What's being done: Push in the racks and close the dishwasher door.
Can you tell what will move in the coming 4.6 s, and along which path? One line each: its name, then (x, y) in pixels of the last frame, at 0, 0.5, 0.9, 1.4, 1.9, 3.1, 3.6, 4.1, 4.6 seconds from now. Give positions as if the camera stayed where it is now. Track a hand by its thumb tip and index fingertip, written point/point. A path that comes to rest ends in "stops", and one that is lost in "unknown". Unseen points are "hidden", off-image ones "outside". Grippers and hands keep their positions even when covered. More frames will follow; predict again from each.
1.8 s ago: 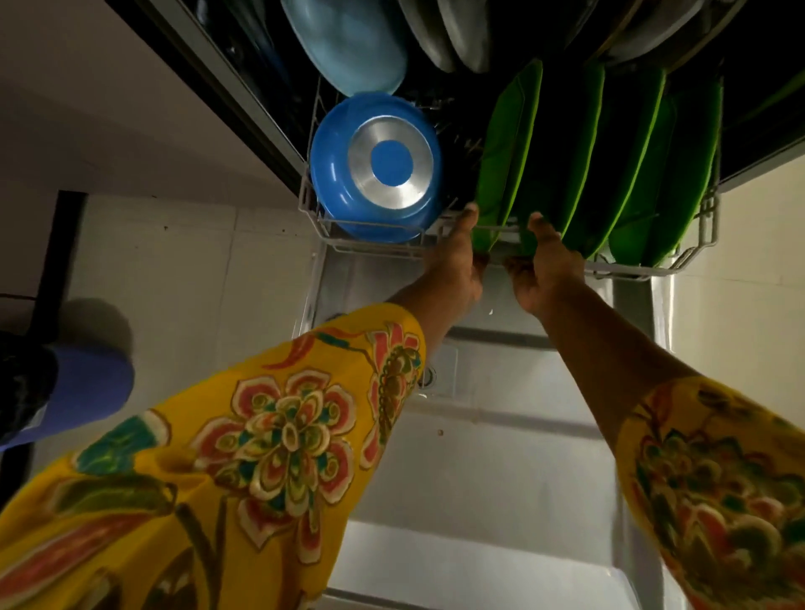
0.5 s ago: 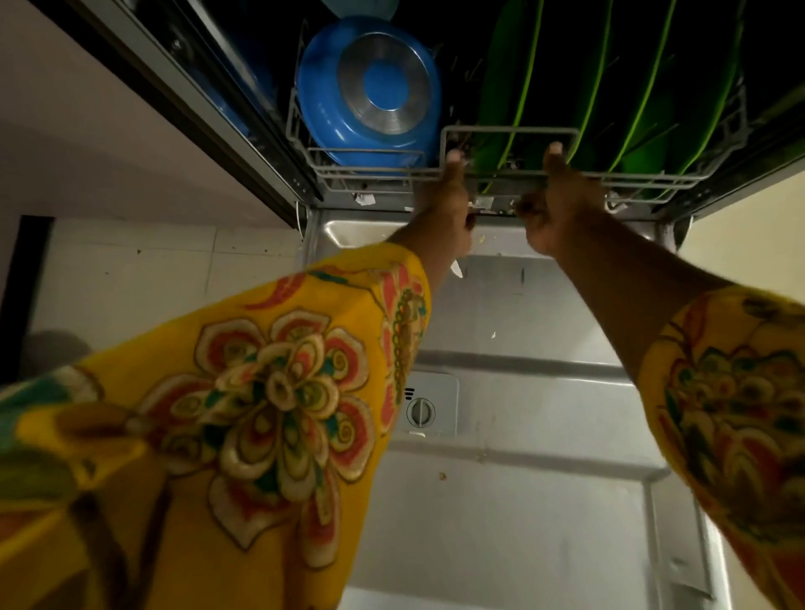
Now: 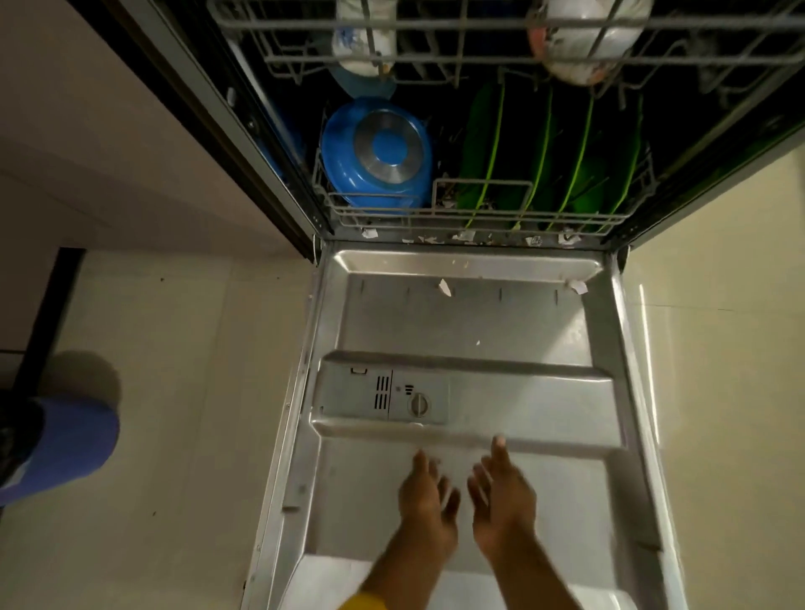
stainless steel dishwasher door: (468, 421) (468, 421) (471, 458) hidden hidden (604, 518) (676, 270) outside outside
left hand: (424, 451)/(443, 462) outside outside unknown
right hand: (489, 441)/(480, 448) (515, 608)/outside outside unknown

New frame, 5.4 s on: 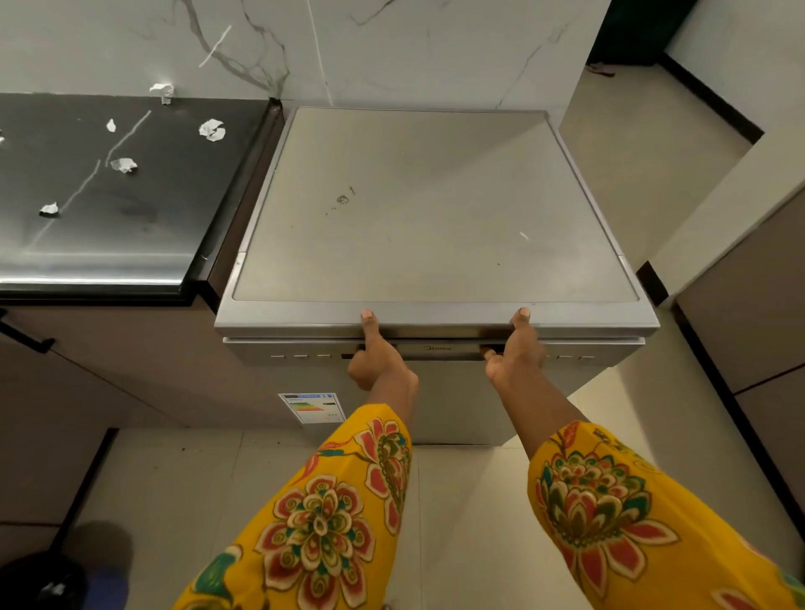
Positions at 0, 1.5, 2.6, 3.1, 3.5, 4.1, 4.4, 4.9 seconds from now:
stainless steel dishwasher door: (443, 385) (391, 389) stops
left hand: (369, 311)/(386, 345) (294, 222)/(295, 213) outside outside outside outside outside outside
right hand: (515, 311)/(512, 332) (386, 232)/(404, 230) outside outside outside outside outside outside

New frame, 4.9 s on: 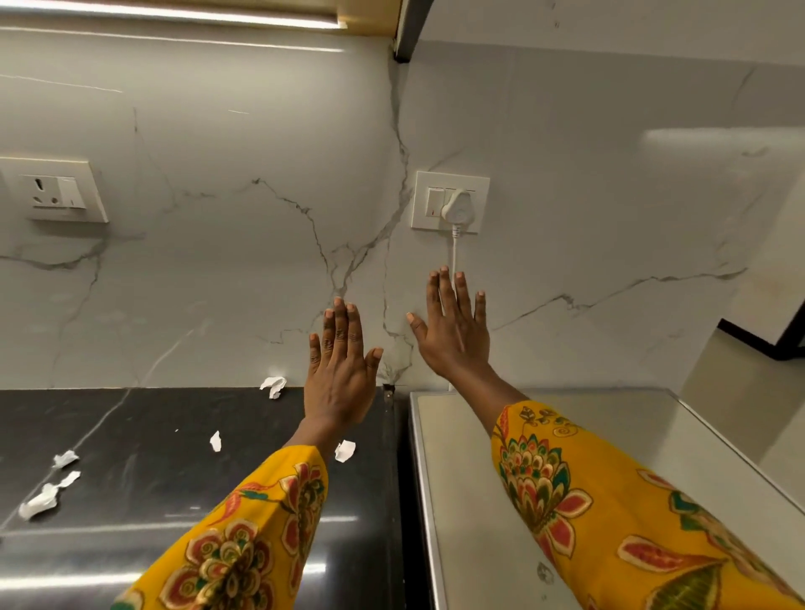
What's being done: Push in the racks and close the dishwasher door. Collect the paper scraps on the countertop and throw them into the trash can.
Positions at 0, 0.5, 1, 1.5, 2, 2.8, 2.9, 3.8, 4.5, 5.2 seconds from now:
left hand: (380, 349)/(349, 306) (466, 495)/(411, 427) outside outside outside outside outside outside outside outside
right hand: (412, 312)/(437, 269) (481, 461)/(508, 399) outside outside outside outside outside outside outside outside

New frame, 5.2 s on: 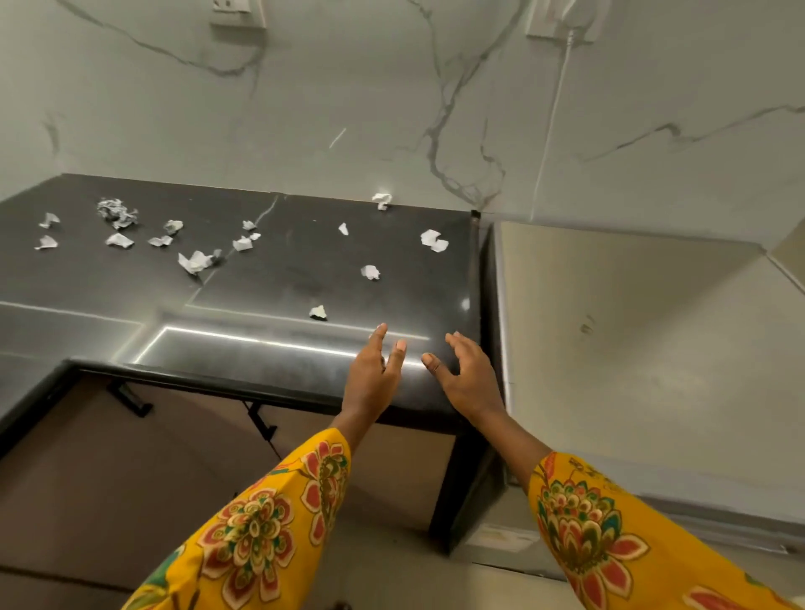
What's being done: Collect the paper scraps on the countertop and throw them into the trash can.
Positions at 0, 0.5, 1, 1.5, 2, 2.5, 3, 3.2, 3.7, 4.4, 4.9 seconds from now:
bunch of white paper scraps: (308, 254) (308, 254) (345, 253) (373, 251) (353, 231) (348, 235) (323, 249) (309, 250) (307, 255) (268, 272) (272, 278)
left hand: (401, 343)/(384, 323) (349, 318)/(308, 292) (359, 277)/(322, 256) (357, 244)/(319, 226) (357, 232)/(319, 220) (329, 215)/(310, 216) (295, 221)/(290, 218) (261, 221)/(250, 215) (265, 215)/(270, 222) (208, 214)/(221, 225) (228, 234)/(235, 241)
right hand: (425, 356)/(447, 333) (375, 326)/(420, 299) (367, 281)/(407, 249) (373, 243)/(406, 216) (348, 220)/(369, 191) (329, 231)/(334, 222) (291, 262)/(302, 233) (272, 253)/(287, 229) (264, 254)/(286, 223) (248, 266)/(257, 255) (244, 261)/(275, 243)

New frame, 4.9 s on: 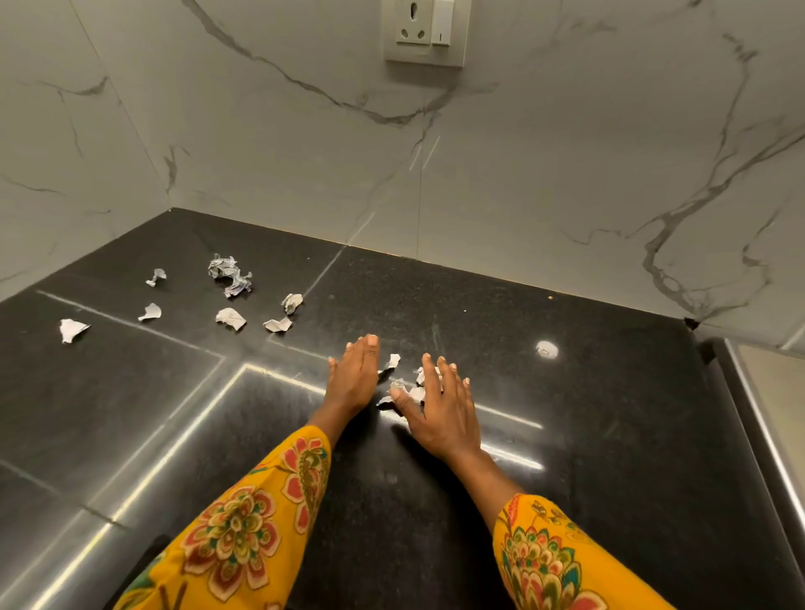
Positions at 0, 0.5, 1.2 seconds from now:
bunch of white paper scraps: (404, 385) (425, 399) (410, 408)
left hand: (370, 340)/(370, 339) (427, 374)/(422, 352) (399, 380)/(415, 381)
right hand: (394, 390)/(426, 355) (436, 363)/(429, 360) (418, 378)/(407, 379)

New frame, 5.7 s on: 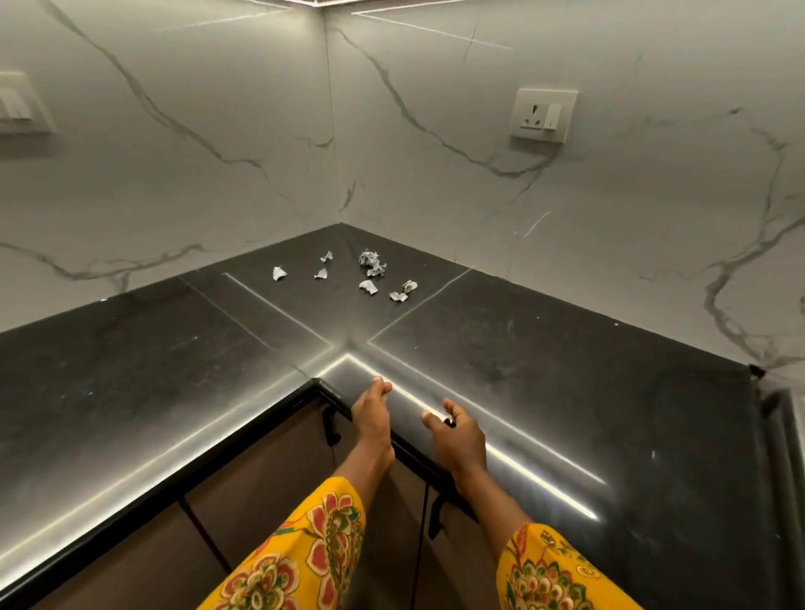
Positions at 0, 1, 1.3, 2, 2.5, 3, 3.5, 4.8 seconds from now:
bunch of crumpled printed paper scraps: (371, 269) (371, 269) (371, 269) (373, 267) (380, 277) (379, 287) (378, 283) (394, 289)
left hand: (381, 379)/(396, 384) (372, 289)/(364, 289) (368, 274)/(358, 276) (361, 252)/(356, 253) (374, 244)/(389, 259) (334, 251)/(347, 256) (297, 253)/(299, 267) (382, 273)/(393, 275)
right hand: (422, 412)/(442, 399) (386, 314)/(419, 299) (379, 305)/(413, 286) (362, 284)/(391, 265) (364, 283)/(394, 262) (368, 283)/(379, 271) (368, 275)/(384, 266) (396, 278)/(391, 274)

